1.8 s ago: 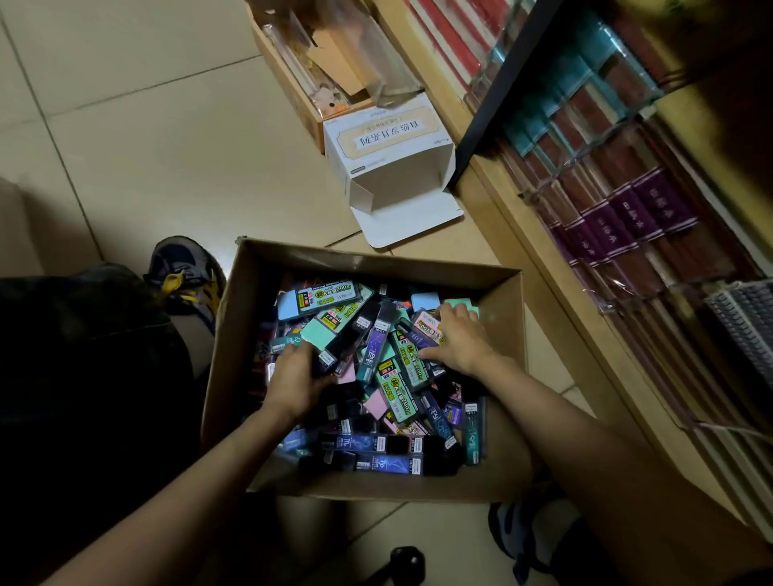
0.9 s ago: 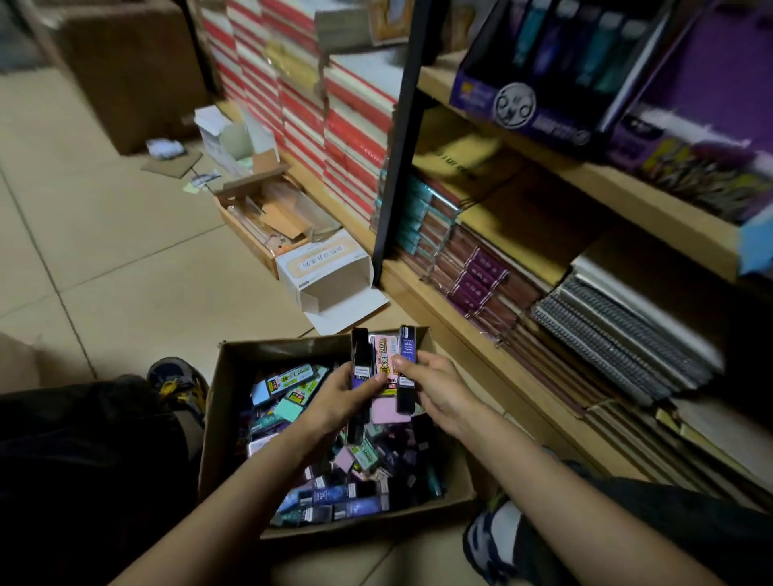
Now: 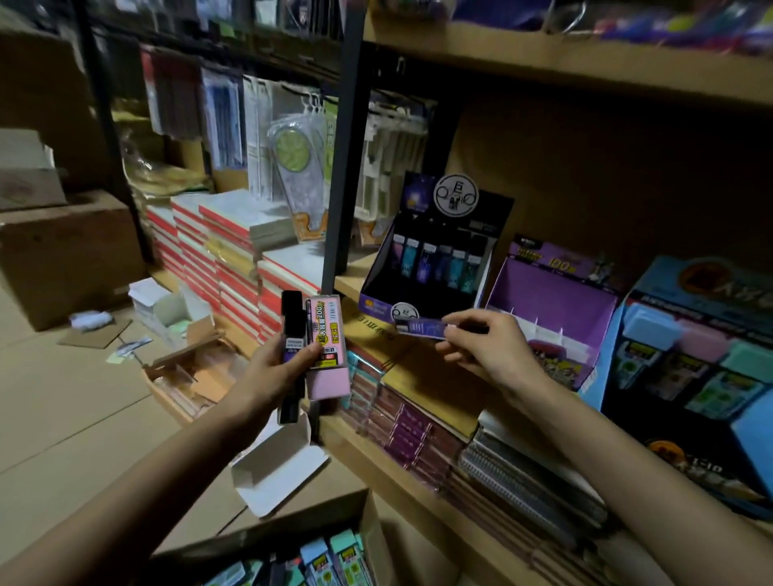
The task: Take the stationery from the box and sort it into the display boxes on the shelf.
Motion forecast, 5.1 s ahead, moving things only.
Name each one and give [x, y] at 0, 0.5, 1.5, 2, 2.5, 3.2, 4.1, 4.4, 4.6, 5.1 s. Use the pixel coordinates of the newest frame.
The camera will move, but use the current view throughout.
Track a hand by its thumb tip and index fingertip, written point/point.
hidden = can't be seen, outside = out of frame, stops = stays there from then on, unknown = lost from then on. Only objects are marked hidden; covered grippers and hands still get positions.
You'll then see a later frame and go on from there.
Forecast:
slim purple lead case with black cap: [435, 329] [457, 260] [437, 267] stops
wide pink lead case: [326, 346] [325, 335] [335, 338] [375, 337] [451, 354] [724, 359] [686, 368] stops
slim blue-violet lead case with black cap: hidden hidden hidden hidden hidden hidden hidden [442, 378] [422, 366] [465, 255]
slim dark blue lead case with black cap: [291, 354] [291, 342] [300, 345] [333, 342] [381, 366] [465, 397] [470, 399] [466, 391] [444, 373] [361, 299]
left hand: [317, 345]/[324, 332] [312, 333]/[317, 315] [321, 337]/[326, 317] [351, 333]/[360, 327] [405, 367]/[407, 358] [491, 394]/[484, 402] [477, 395]/[489, 395] [470, 386]/[476, 387] [453, 367]/[460, 367] [365, 291]/[383, 300]
right hand: [445, 331]/[441, 322] [456, 239]/[471, 213] [429, 247]/[440, 271] [383, 360]/[381, 359] [474, 337]/[476, 331] [725, 340]/[734, 325] [699, 357]/[720, 339] [561, 339]/[555, 345] [456, 335]/[462, 329] [485, 226]/[490, 223]

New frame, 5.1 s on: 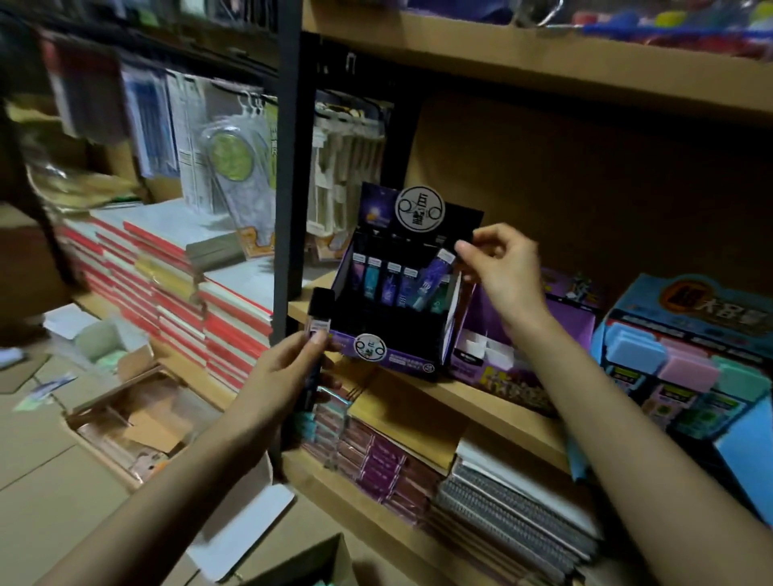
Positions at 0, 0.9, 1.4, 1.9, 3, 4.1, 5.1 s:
slim blue-violet lead case with black cap: [435, 277] [425, 291] stops
slim dark blue lead case with black cap: [315, 344] [359, 352] [433, 278] [441, 293] [444, 300] stops
left hand: [321, 332]/[343, 339] [366, 334]/[375, 340] [371, 349]/[370, 310] [353, 359]/[353, 328] outside outside outside
right hand: [456, 245]/[462, 242] [434, 258]/[440, 262] [445, 255]/[451, 236] [442, 270]/[443, 253] [339, 496]/[339, 487] outside outside

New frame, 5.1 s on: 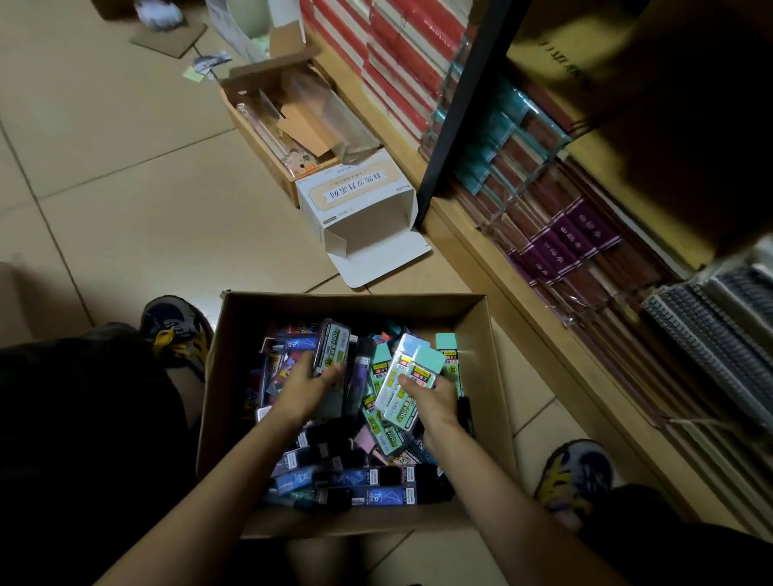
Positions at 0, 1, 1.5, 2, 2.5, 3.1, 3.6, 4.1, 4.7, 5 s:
wide green lead case: [413, 387] [623, 312] hidden hidden hidden hidden hidden hidden hidden hidden
wide light blue lead case: [397, 372] [576, 277] outside hidden hidden hidden hidden hidden hidden hidden
wide light blue lead case: [329, 360] [553, 352] outside outside outside hidden outside outside outside outside
wide green lead case: [335, 375] [555, 418] outside outside outside outside outside outside outside outside
left hand: [338, 365]/[335, 358] [637, 336]/[616, 307] unknown
right hand: [399, 381]/[402, 375] [692, 283]/[620, 289] unknown

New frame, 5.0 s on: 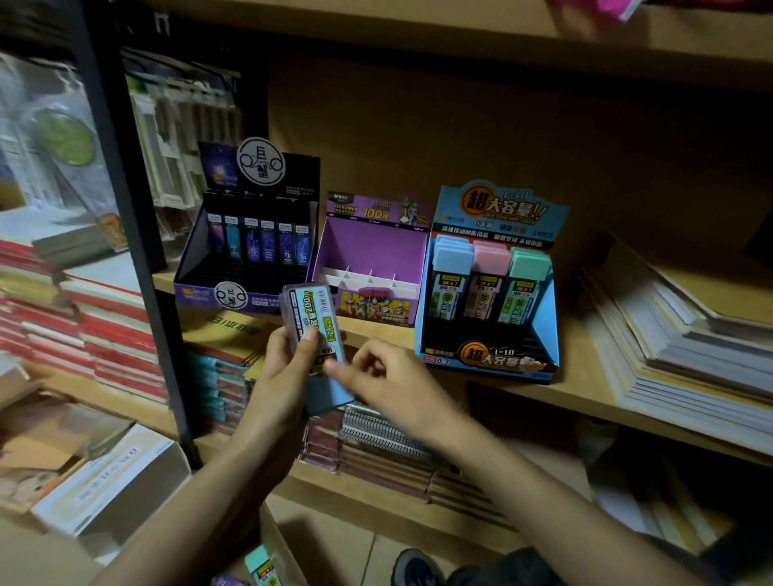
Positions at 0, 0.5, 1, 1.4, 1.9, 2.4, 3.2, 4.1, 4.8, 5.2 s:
wide light blue lead case: [320, 348] [354, 332] [459, 271] [455, 281] [449, 290] stops
wide green lead case: [326, 386] [300, 338] [355, 377] [344, 375] [346, 376] [391, 271] [533, 290] [526, 298] hidden hidden
left hand: [314, 325]/[324, 316] [318, 323]/[312, 305] [365, 362]/[367, 346] [348, 359]/[353, 343] [348, 357]/[354, 346] [388, 268]/[380, 266] [453, 356]/[426, 302] [425, 369]/[411, 326] outside outside
right hand: [320, 363]/[348, 383] [387, 327]/[401, 310] [476, 239]/[490, 227] [457, 258]/[468, 241] [450, 271]/[464, 255] [422, 298]/[413, 292] [546, 276]/[542, 260] [537, 278]/[541, 255] outside outside

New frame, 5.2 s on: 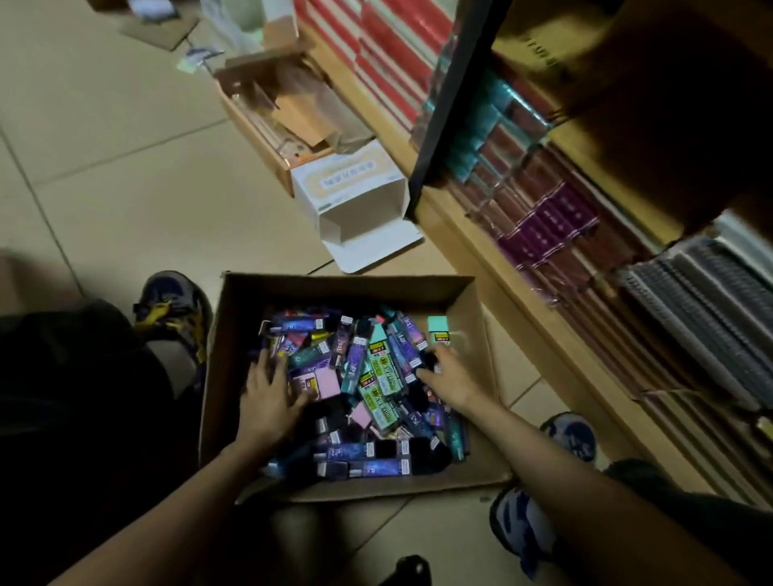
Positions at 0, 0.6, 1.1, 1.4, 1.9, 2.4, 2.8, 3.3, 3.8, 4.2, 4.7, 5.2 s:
slim pink-purple lead case with black cap: [413, 336] [411, 337] [406, 353] [403, 352] [416, 350] [434, 333] [419, 351] [509, 299] [730, 116] outside outside outside
slim purple-teal lead case with black cap: hidden hidden hidden hidden hidden hidden hidden [421, 318] outside hidden outside outside
bunch of slim teal lead cases with black caps: hidden hidden hidden [342, 344] [341, 343] [375, 359] [375, 369] [375, 305] [435, 28] outside outside outside
left hand: [310, 387]/[280, 349] [327, 368]/[296, 340] [368, 355]/[317, 340] [354, 362]/[328, 341] [343, 359]/[326, 349] [388, 343]/[396, 347] [414, 355]/[420, 356] [419, 281]/[418, 285] outside outside outside outside
right hand: [415, 372]/[423, 353] [397, 348]/[421, 336] [393, 369]/[402, 372] [394, 373]/[408, 363] [405, 374]/[408, 366] [413, 360]/[414, 341] [395, 383]/[391, 358] [489, 309]/[484, 308] [714, 122]/[757, 78] outside outside outside

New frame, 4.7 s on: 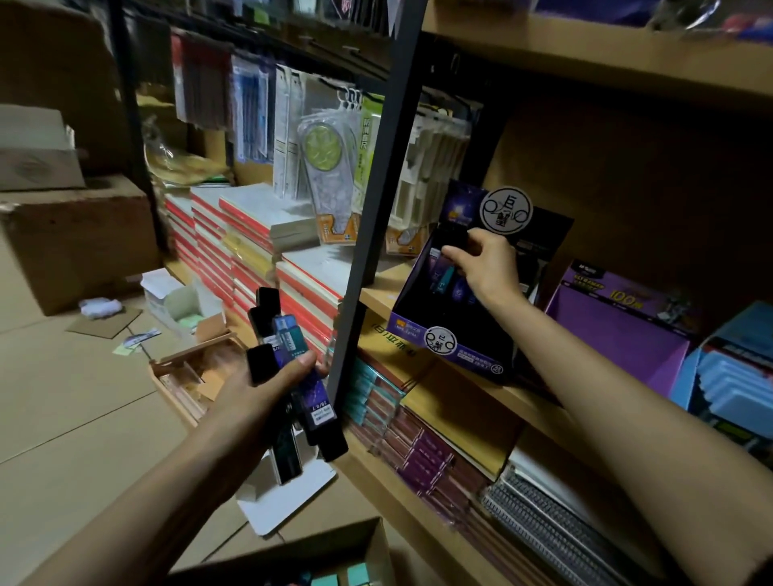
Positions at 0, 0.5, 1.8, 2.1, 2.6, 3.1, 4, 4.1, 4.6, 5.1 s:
slim purple-teal lead case with black cap: [308, 387] [312, 384] [338, 360] [432, 304] [466, 273] [450, 273] [447, 280] stops
slim blue-purple lead case with black cap: hidden hidden [305, 366] [292, 363] [313, 361] [322, 364] [337, 358] [346, 355] [397, 340] [479, 278]
bunch of slim teal lead cases with black caps: [273, 387] [277, 385] [285, 385] [272, 380] [291, 374] [300, 375] [318, 382] [324, 384] [343, 388] [339, 382]
left hand: [307, 356]/[313, 344] [311, 354]/[316, 342] [313, 345]/[323, 347] [303, 344]/[313, 349] [317, 339]/[327, 339] [323, 343]/[336, 341] [340, 337]/[355, 343] [337, 332]/[355, 340] [365, 356]/[380, 355] [362, 365]/[372, 366]
right hand: [443, 246]/[450, 246] [439, 249]/[442, 247] [358, 377]/[354, 378] [447, 295]/[447, 291] [459, 253]/[463, 242] [447, 262]/[454, 264] [358, 393]/[356, 388] [373, 385]/[370, 380] [434, 326]/[435, 314] [507, 251]/[509, 248]

